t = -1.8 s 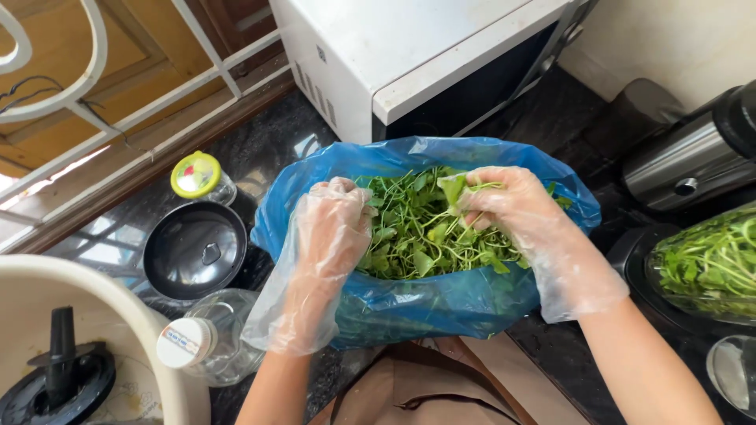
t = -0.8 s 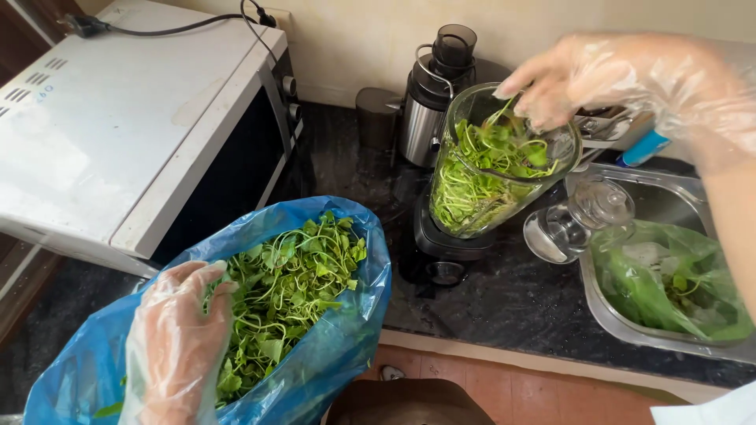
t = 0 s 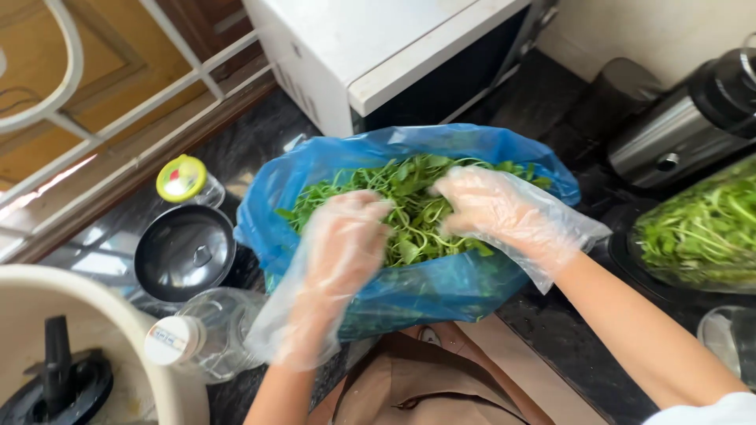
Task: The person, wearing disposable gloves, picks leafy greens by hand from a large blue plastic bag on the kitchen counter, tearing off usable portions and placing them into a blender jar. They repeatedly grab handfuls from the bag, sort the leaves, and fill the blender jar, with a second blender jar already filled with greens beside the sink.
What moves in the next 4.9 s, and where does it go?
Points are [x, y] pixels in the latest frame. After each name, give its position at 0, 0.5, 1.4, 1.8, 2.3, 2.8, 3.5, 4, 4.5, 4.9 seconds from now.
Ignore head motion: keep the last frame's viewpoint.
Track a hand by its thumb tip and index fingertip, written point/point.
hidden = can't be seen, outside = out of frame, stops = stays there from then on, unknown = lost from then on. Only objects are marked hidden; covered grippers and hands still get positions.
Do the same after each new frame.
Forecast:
single green sprig: hidden hidden hidden [430, 239] [399, 208] [541, 175] outside outside outside hidden
left hand: [383, 226]/[390, 204] [359, 250]/[381, 211] [354, 321]/[385, 249] [408, 274]/[406, 232] [385, 226]/[395, 221] [375, 208]/[405, 192] [373, 189]/[384, 179] [315, 189]/[327, 180] [365, 207]/[369, 193] [388, 279]/[387, 231]
right hand: [451, 221]/[438, 188] [460, 249]/[438, 201] [446, 239]/[422, 242] [442, 242]/[445, 236] [426, 236]/[414, 195] [609, 168]/[598, 161] outside outside outside [445, 290]/[425, 272]

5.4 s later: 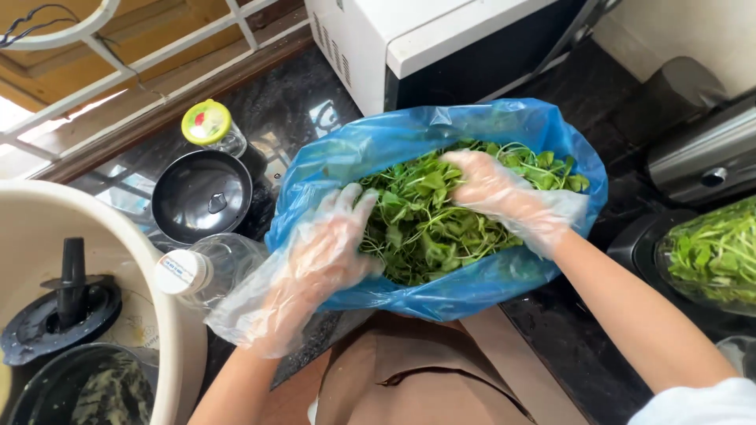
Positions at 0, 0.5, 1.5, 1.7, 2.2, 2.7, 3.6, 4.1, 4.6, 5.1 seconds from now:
handful of leafy greens: [435, 183] [422, 176] [467, 170] [457, 175] [473, 183] [470, 175] [462, 183] [447, 187] [410, 137] [418, 52]
left hand: [371, 266]/[372, 190] [416, 207]/[409, 138] [356, 164]/[361, 133] [385, 172]/[393, 139] [391, 165]/[400, 167] [378, 170]/[383, 143] [413, 179]/[420, 148] [429, 184]/[451, 172] [409, 130]/[411, 130] [405, 52]/[421, 20]
right hand: [463, 198]/[436, 167] [417, 196]/[413, 152] [491, 185]/[454, 132] [480, 188]/[449, 133] [494, 205]/[467, 142] [487, 193]/[465, 134] [493, 166]/[462, 155] [482, 157]/[460, 159] [502, 158]/[470, 157] [468, 178]/[473, 152]

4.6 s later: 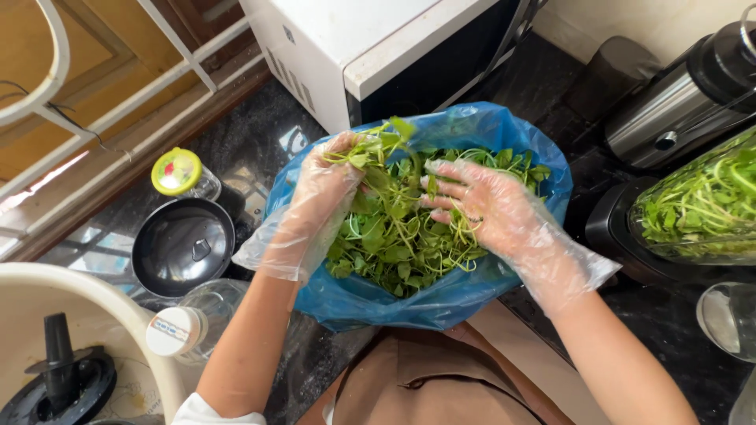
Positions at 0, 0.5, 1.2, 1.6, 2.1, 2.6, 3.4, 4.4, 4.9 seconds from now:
handful of leafy greens: [373, 159] [364, 82] [370, 198] [372, 181] [381, 138] [348, 128] [371, 144] outside outside
left hand: [371, 153]/[374, 153] [352, 84]/[361, 52] [357, 206]/[379, 198] [357, 194]/[377, 184] [367, 148]/[374, 128] [334, 137]/[344, 130] [358, 152]/[371, 131] outside outside
right hand: [463, 165]/[435, 167] [436, 190]/[436, 163] [401, 204]/[391, 188] [417, 201]/[412, 187] [435, 170]/[434, 148] [457, 189]/[457, 161] [431, 198]/[426, 195] [470, 234]/[449, 220] [449, 237]/[433, 223]

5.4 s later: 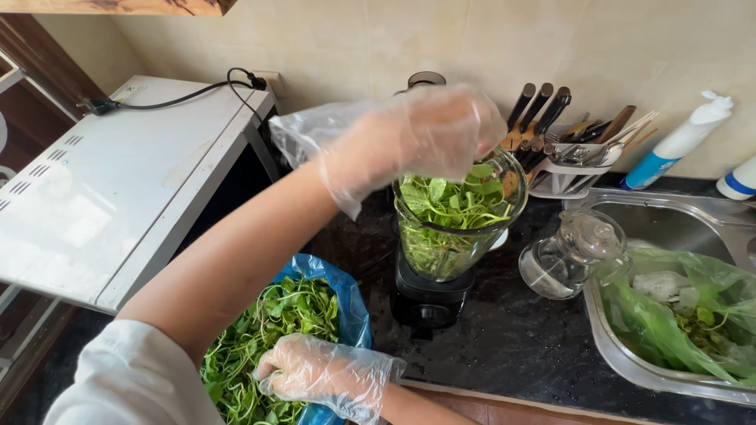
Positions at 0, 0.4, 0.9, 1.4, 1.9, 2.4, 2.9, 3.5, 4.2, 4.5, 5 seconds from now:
bunch of long-stemmed greens: hidden hidden hidden hidden hidden [188, 397] [159, 412] [168, 420] [91, 379] [112, 322] [417, 106]
left hand: [460, 130]/[474, 134] [380, 125]/[391, 117] outside/[148, 403] outside [166, 420]/[172, 407] [178, 414]/[178, 404] outside/[158, 406] outside/[209, 362] [88, 381]/[88, 359] [97, 313]/[94, 281] [424, 104]/[434, 89]
right hand: [274, 383]/[262, 378] [256, 341]/[246, 351] [247, 287]/[229, 324] [223, 308]/[226, 338] [229, 406]/[221, 399] [209, 390]/[187, 399] [279, 339]/[263, 336] [272, 353]/[254, 341] [263, 360]/[250, 348] [258, 356]/[245, 345] [272, 349]/[258, 342]

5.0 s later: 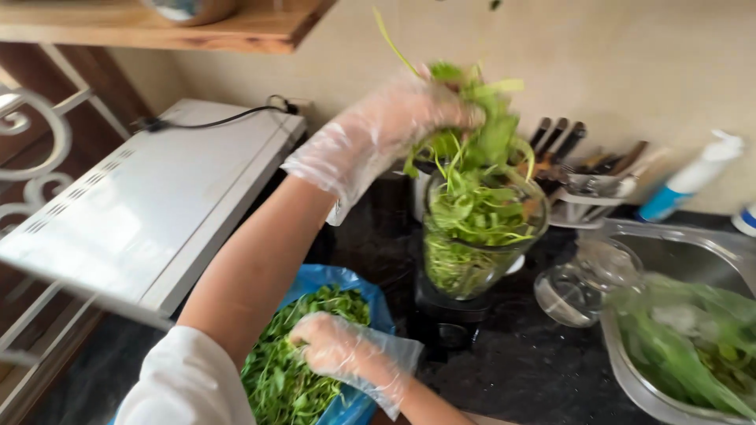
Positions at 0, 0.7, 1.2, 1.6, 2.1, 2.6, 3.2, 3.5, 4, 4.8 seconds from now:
bunch of long-stemmed greens: [472, 128] [479, 221] stops
small green leaf: hidden hidden hidden hidden hidden [464, 178] [480, 171] [472, 177] [467, 192] [454, 228]
left hand: [477, 126]/[484, 114] [479, 226]/[523, 206] [479, 160]/[476, 157] [473, 182]/[466, 188] [475, 186]/[470, 189] [467, 176]/[459, 189] [465, 184]/[464, 182] [468, 193]/[475, 179] [447, 167]/[447, 164] [474, 242]/[487, 228]
right hand: [308, 350]/[295, 343] [313, 350]/[299, 341] [315, 359]/[307, 353] [310, 365]/[304, 359] [297, 366]/[293, 355] [410, 350]/[404, 339] [479, 198]/[491, 195] [480, 203]/[495, 203] [487, 209]/[501, 214] [571, 191]/[565, 185]

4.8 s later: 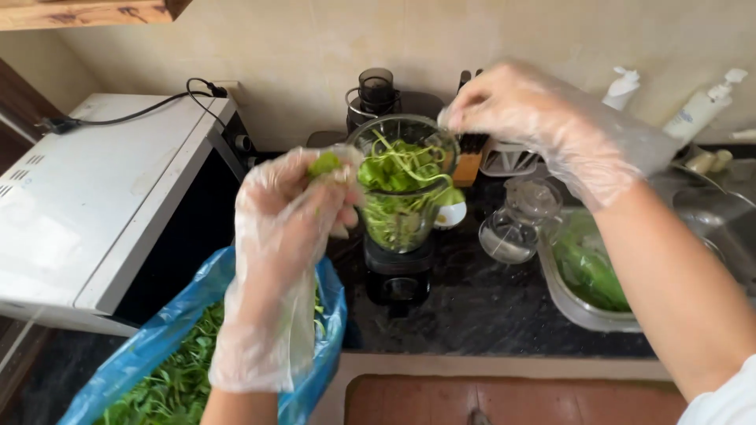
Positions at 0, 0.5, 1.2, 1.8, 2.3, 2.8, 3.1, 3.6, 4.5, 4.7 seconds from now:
large blue plastic bag of greens: [201, 366] [201, 366] [201, 366] [201, 366] [213, 364] [132, 401] [136, 415] stops
left hand: [346, 176]/[358, 161] [667, 238]/[677, 223] [589, 246]/[590, 262] outside [59, 407]/[38, 360] [55, 414]/[41, 358] [198, 417]/[160, 370] outside outside/[109, 405] outside/[99, 418]
right hand: [455, 124]/[453, 120] outside [668, 222]/[657, 225] [204, 394]/[186, 396] [211, 379]/[181, 369] [162, 364]/[156, 352] [215, 353]/[167, 320] [218, 382]/[177, 395] [221, 357]/[195, 342] [215, 347]/[196, 327]

